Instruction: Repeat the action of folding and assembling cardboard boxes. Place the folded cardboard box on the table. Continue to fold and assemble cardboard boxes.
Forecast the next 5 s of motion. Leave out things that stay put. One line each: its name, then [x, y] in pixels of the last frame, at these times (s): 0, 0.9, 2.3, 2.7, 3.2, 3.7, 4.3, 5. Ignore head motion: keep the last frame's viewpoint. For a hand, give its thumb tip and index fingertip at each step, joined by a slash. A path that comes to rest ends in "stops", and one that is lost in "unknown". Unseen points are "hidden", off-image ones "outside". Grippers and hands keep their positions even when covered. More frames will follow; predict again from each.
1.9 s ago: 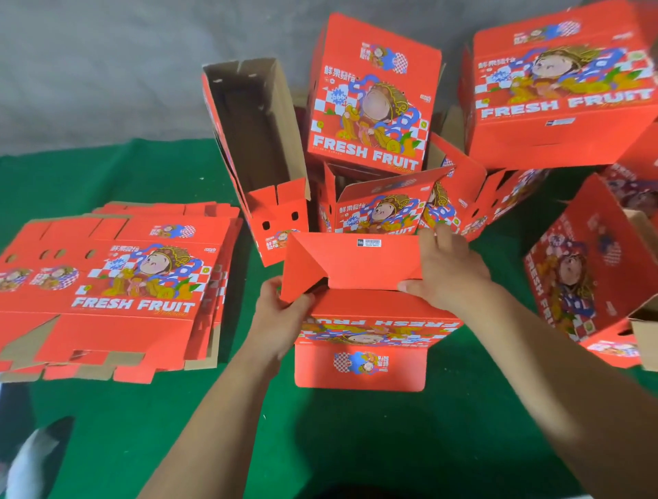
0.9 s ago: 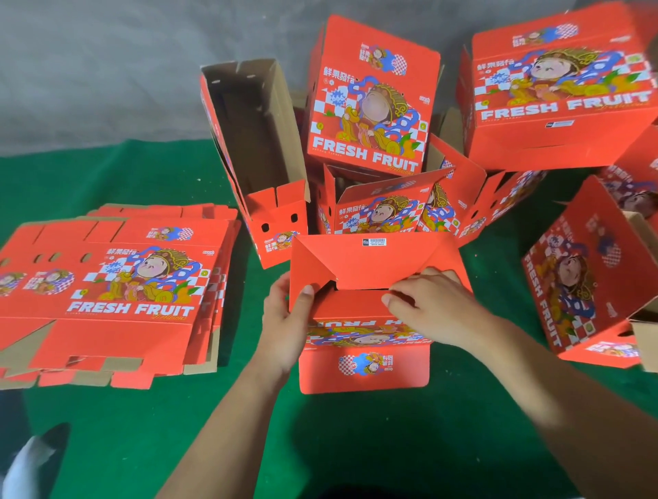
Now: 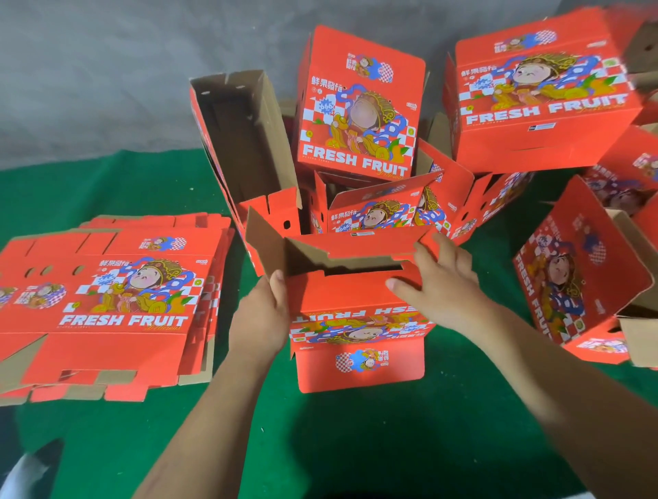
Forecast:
red Fresh Fruit cardboard box: [355, 303] [350, 302] [343, 302] [349, 290] [354, 281] [356, 288] [360, 279] [364, 280]
left hand: [278, 271]/[282, 295] [277, 285]/[286, 279] [294, 301]/[308, 304] [306, 292]/[312, 264] [270, 262]/[261, 247] [286, 300]/[298, 266] [325, 293]/[321, 255] [332, 267]/[300, 215]
right hand: [391, 280]/[406, 244] [366, 297]/[367, 254] [370, 279]/[384, 243] [358, 259]/[368, 216] [384, 227]/[407, 214] [411, 260]/[406, 250] [381, 264]/[393, 202] [417, 265]/[416, 253]

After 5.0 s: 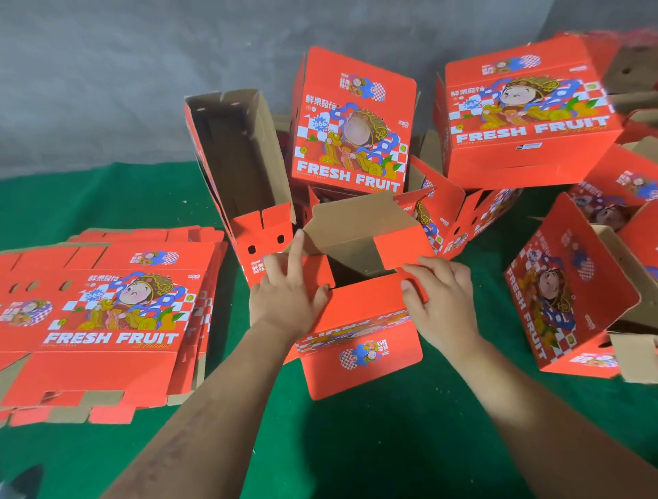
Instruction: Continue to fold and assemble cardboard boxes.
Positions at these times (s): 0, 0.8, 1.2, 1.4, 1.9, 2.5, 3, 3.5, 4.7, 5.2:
red Fresh Fruit cardboard box: [358, 298] [352, 320] [363, 314] [378, 328] [410, 334] [533, 291] [599, 276] [584, 278] stops
red Fresh Fruit cardboard box: [98, 319] [98, 319] [98, 319] [98, 319] [98, 319] [98, 319] [98, 319] [98, 319] [20, 328] [76, 331]
left hand: [326, 283]/[294, 231] [279, 267]/[275, 271] [276, 320]/[265, 285] [285, 335]/[266, 315] [318, 343]/[298, 318] [333, 336]/[325, 307] [334, 353]/[336, 331] [362, 354]/[366, 340] [159, 390]/[150, 354] [132, 382]/[66, 398]
right hand: [410, 281]/[409, 269] [390, 241]/[413, 225] [420, 282]/[395, 303] [420, 306]/[400, 310] [434, 334]/[419, 324] [514, 350]/[597, 304] [553, 338]/[644, 346] [459, 323]/[488, 332] [170, 320]/[181, 328] [245, 314]/[236, 306]

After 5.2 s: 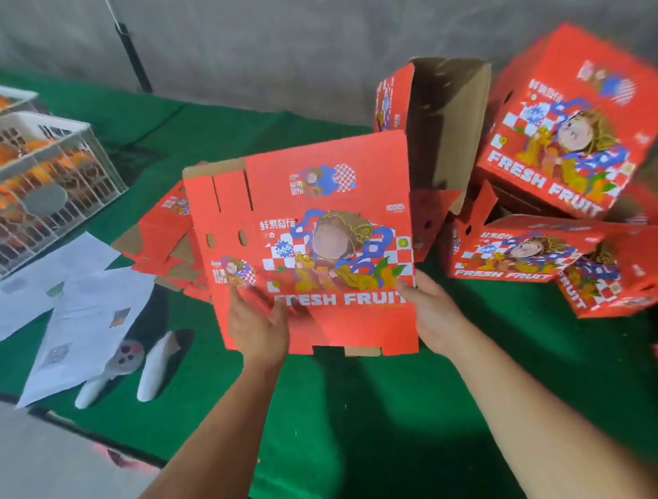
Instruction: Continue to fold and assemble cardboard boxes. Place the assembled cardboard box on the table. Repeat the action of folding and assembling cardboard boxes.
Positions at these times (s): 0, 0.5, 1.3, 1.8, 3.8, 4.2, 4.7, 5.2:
red Fresh Fruit cardboard box: [306, 247] [534, 358] outside [630, 348] [580, 356] [588, 343] [567, 335] [566, 334]
left hand: [285, 301]/[237, 291] [399, 320]/[404, 316] [455, 270]/[445, 301] [499, 278]/[472, 250] [454, 327]/[461, 313] [455, 289]/[460, 271] [439, 284]/[418, 241] [483, 300]/[488, 274]
right hand: [395, 286]/[387, 274] [604, 399]/[628, 388] outside [641, 286]/outside outside [628, 301]/[645, 286] [648, 332]/outside [614, 341]/[636, 289]

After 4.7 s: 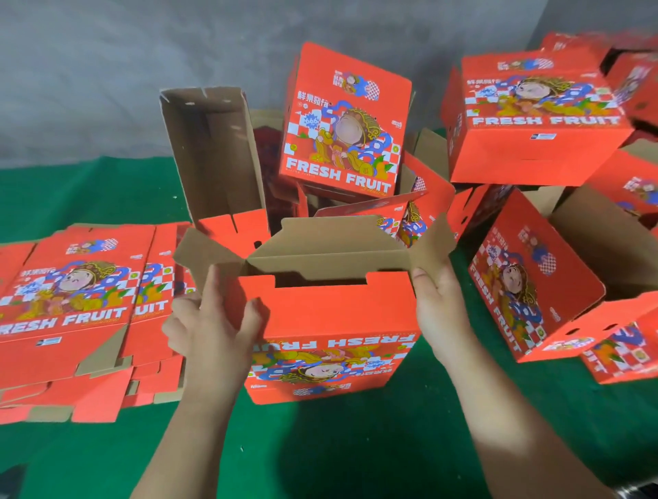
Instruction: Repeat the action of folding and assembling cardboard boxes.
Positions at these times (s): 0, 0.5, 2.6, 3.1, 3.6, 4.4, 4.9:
red Fresh Fruit cardboard box: [329, 309] [327, 309] [350, 320] [383, 280] [492, 177] [564, 205] [564, 205]
left hand: [254, 298]/[221, 266] [280, 301]/[285, 274] [252, 286]/[263, 292] [308, 317]/[310, 303] [350, 258]/[351, 219] [380, 282]/[385, 268] [273, 289]/[276, 273]
right hand: [415, 272]/[417, 239] [397, 288]/[393, 243] unknown

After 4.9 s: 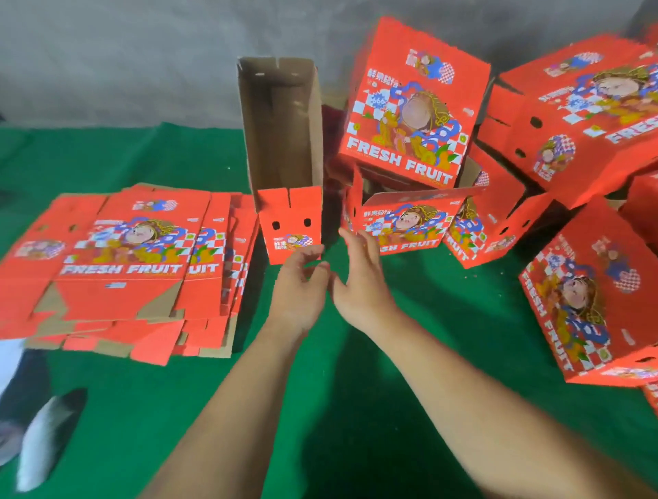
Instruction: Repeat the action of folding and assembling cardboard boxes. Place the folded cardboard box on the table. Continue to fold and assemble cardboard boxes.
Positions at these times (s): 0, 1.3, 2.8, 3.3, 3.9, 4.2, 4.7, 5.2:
red Fresh Fruit cardboard box: [103, 257] [103, 257] [227, 315] [276, 321] [324, 313] [324, 313] [348, 329] [386, 307]
left hand: [319, 268]/[324, 252] [213, 354]/[201, 314] [193, 371]/[230, 366] [287, 373]/[269, 369] [347, 371]/[358, 376] [284, 355]/[284, 351] [320, 334]/[313, 319] [373, 317]/[374, 306]
right hand: [332, 276]/[341, 232] [230, 305]/[253, 295] [317, 304]/[327, 280] [354, 299]/[358, 284] [339, 348]/[352, 304] [359, 366]/[348, 317] [340, 438]/[353, 341] [389, 355]/[419, 301]

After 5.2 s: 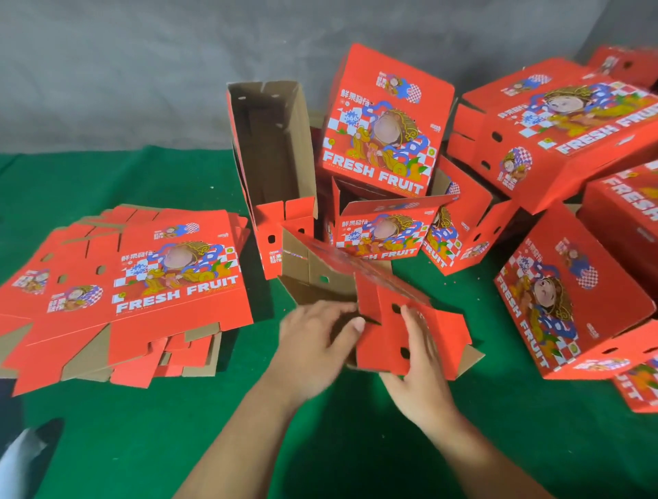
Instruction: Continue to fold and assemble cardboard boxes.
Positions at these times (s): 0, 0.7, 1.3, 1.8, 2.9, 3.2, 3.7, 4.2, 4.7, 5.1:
red Fresh Fruit cardboard box: [370, 309] [385, 299] [361, 309] [369, 292] [359, 259] [343, 258] [335, 284] [307, 291] [294, 305] [334, 300]
left hand: [360, 321]/[362, 311] [352, 292]/[359, 311] [301, 342]/[306, 313] [312, 335]/[301, 312] [332, 303]/[348, 267] [296, 278]/[305, 267] [254, 282]/[269, 301] [216, 288]/[233, 305] [228, 298]/[206, 266] [266, 304]/[266, 288]
right hand: [379, 360]/[406, 305] [399, 341]/[398, 293] [425, 319]/[472, 285] [458, 266]/[461, 239] [349, 280]/[400, 220] [433, 247]/[475, 237] [458, 239]/[469, 243] [434, 229]/[427, 233] [408, 247]/[379, 252] [402, 282]/[408, 251]

